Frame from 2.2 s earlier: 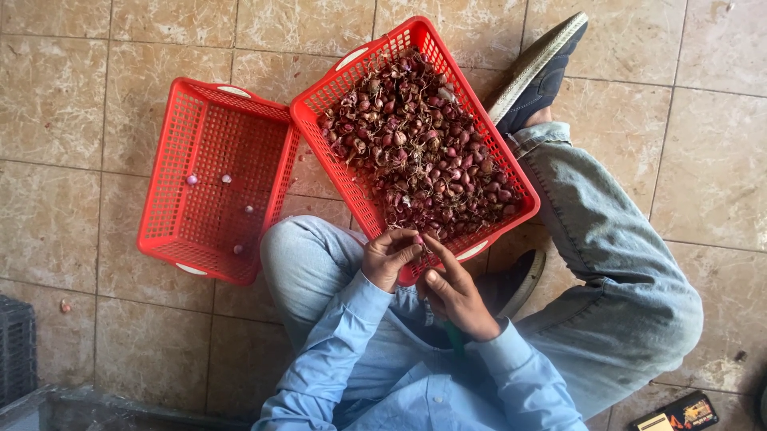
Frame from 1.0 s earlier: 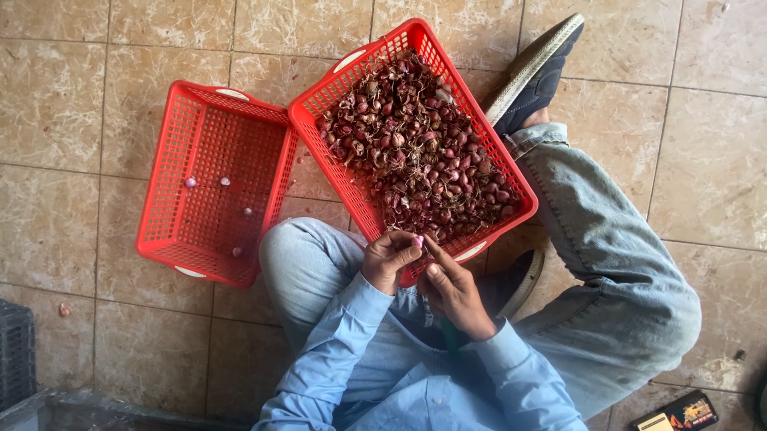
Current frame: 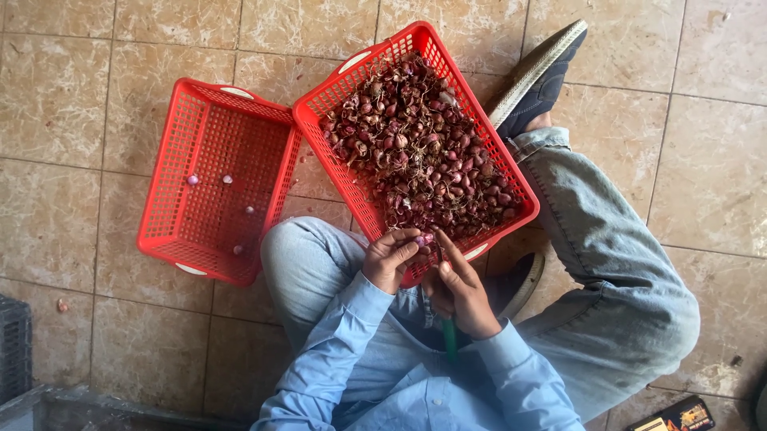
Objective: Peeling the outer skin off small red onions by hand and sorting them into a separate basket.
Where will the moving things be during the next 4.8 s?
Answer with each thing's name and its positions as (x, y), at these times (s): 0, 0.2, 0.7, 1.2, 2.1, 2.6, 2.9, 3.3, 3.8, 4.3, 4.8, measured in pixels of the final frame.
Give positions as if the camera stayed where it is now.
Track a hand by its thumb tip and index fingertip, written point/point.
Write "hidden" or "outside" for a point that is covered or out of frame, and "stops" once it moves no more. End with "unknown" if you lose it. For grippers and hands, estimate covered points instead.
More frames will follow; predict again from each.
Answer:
small red onion: (421, 241) (422, 242) (420, 241) (421, 242) (416, 240) (419, 244) (419, 245) (419, 244) (417, 243) (420, 242) (303, 208)
left hand: (415, 246)/(415, 233) (421, 253)/(415, 235) (416, 243)/(414, 231) (417, 244)/(412, 235) (412, 241)/(409, 233) (416, 248)/(412, 237) (419, 254)/(413, 240) (418, 250)/(412, 239) (417, 249)/(410, 240) (413, 244)/(412, 232) (306, 209)/(295, 198)
right hand: (445, 265)/(441, 230) (435, 269)/(429, 232) (441, 266)/(437, 233) (437, 265)/(431, 233) (440, 270)/(434, 236) (430, 276)/(430, 240) (432, 277)/(427, 243) (442, 266)/(437, 235) (431, 272)/(425, 240) (440, 265)/(434, 236) (451, 259)/(450, 236)

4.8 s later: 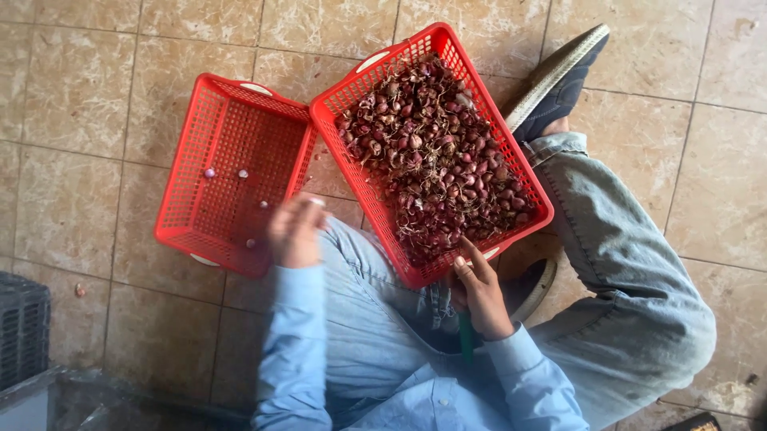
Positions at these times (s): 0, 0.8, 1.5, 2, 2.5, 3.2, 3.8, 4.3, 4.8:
green-handled knife: (464, 305) (463, 309) (458, 292) (460, 292) (467, 288) (451, 294) stops
small red onion: (316, 204) (257, 184) stops
left hand: (319, 204)/(308, 194) (414, 216)/(412, 198) (440, 257)/(433, 240) (434, 268)/(432, 249) (427, 257)/(432, 244) (425, 249)/(424, 236) (426, 253)/(425, 241) (424, 249)/(418, 234) (435, 246)/(430, 236)
right hand: (460, 260)/(461, 238) (457, 260)/(460, 239) (441, 251)/(445, 244) (442, 256)/(443, 256) (456, 251)/(451, 250) (433, 268)/(429, 236) (433, 268)/(428, 246) (452, 255)/(441, 244) (451, 253)/(444, 241)

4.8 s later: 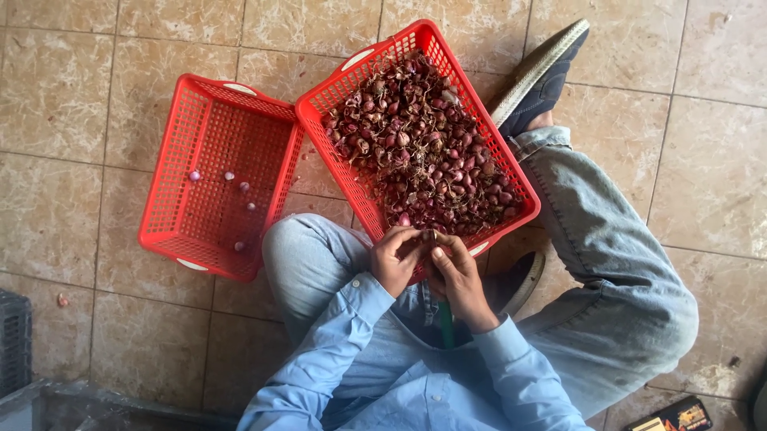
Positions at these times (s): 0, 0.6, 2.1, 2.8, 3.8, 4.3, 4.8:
green-handled knife: (442, 293) (460, 284) (441, 295) stops
small red onion: (423, 238) (410, 237) (418, 245) (420, 236) (415, 235) (411, 237) (406, 234)
left hand: (425, 243)/(420, 234) (416, 240)/(409, 227) (411, 245)/(414, 237) (422, 248)/(418, 232) (419, 244)/(418, 229) (412, 242)/(413, 226) (411, 239)/(408, 224)
right hand: (441, 250)/(434, 238) (470, 239)/(461, 225) (436, 257)/(427, 241) (439, 255)/(433, 242) (430, 265)/(422, 230) (439, 259)/(426, 231) (440, 255)/(428, 228)

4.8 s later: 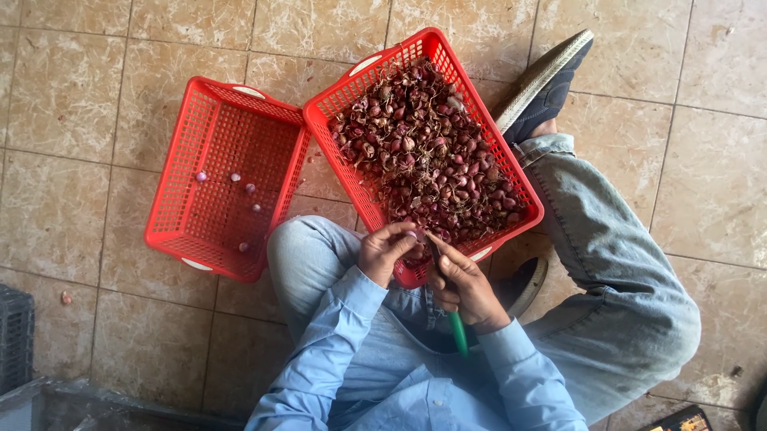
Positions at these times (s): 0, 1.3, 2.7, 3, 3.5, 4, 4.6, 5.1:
small red onion: (411, 236) (257, 158) stops
small red onion: hidden (424, 226) (430, 241) (429, 238) (415, 231) (425, 229) (420, 233) (430, 241)
left hand: (415, 242)/(413, 226) (416, 234)/(419, 224) (433, 251)/(427, 239) (423, 242)/(421, 231) (409, 235)/(412, 219) (421, 237)/(416, 226) (419, 239)/(416, 226) (431, 248)/(428, 241)
right hand: (444, 258)/(433, 231) (450, 255)/(446, 225) (441, 256)/(433, 240) (452, 251)/(442, 242) (454, 248)/(451, 239) (445, 260)/(442, 229) (450, 255)/(444, 227) (441, 262)/(433, 237)

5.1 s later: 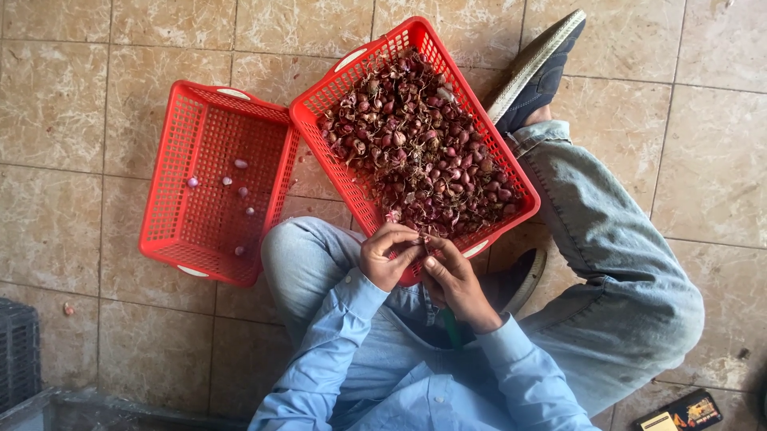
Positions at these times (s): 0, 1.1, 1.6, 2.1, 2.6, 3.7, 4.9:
green-handled knife: (440, 295) (446, 296) (458, 291) (445, 295) (452, 292) (444, 295) (446, 301)
left hand: (422, 246)/(418, 239) (405, 239)/(408, 230) (403, 239)/(415, 232) (415, 248)/(415, 227) (417, 243)/(413, 224) (417, 246)/(418, 231) (403, 234)/(404, 222)
right hand: (433, 260)/(424, 234) (432, 263)/(421, 231) (450, 244)/(446, 215) (428, 262)/(421, 230) (444, 251)/(436, 225) (432, 262)/(422, 233) (426, 267)/(425, 228)

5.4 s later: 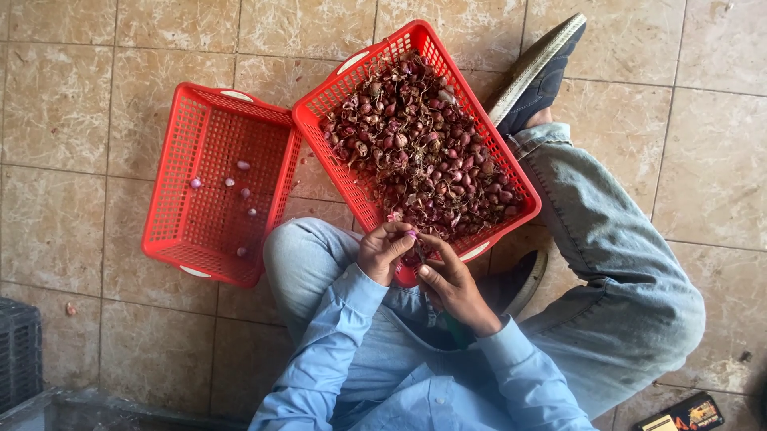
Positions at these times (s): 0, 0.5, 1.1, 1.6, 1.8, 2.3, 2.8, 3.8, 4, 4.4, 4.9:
green-handled knife: (446, 306) (442, 291) (435, 293) (462, 291) (466, 295) (458, 294) (463, 288) (444, 297) stops
small red onion: (410, 235) (408, 247) (406, 252) (286, 230) (229, 220) (217, 246) stops
left hand: (409, 240)/(406, 228) (409, 239)/(411, 236) (406, 244)/(408, 242) (292, 232)/(282, 219) (235, 221)/(219, 207) (444, 236)/(442, 230) (442, 188)/(444, 184) (409, 223)/(415, 219) (413, 232)/(413, 218) (414, 240)/(412, 229) (415, 240)/(412, 231)
right hand: (423, 267)/(420, 233) (419, 273)/(415, 240) (414, 277)/(413, 249) (455, 242)/(454, 224) (462, 239)/(458, 225) (467, 240)/(438, 234) (472, 232)/(456, 220) (431, 263)/(426, 230) (429, 267)/(427, 229) (442, 256)/(429, 228) (439, 259)/(428, 229)

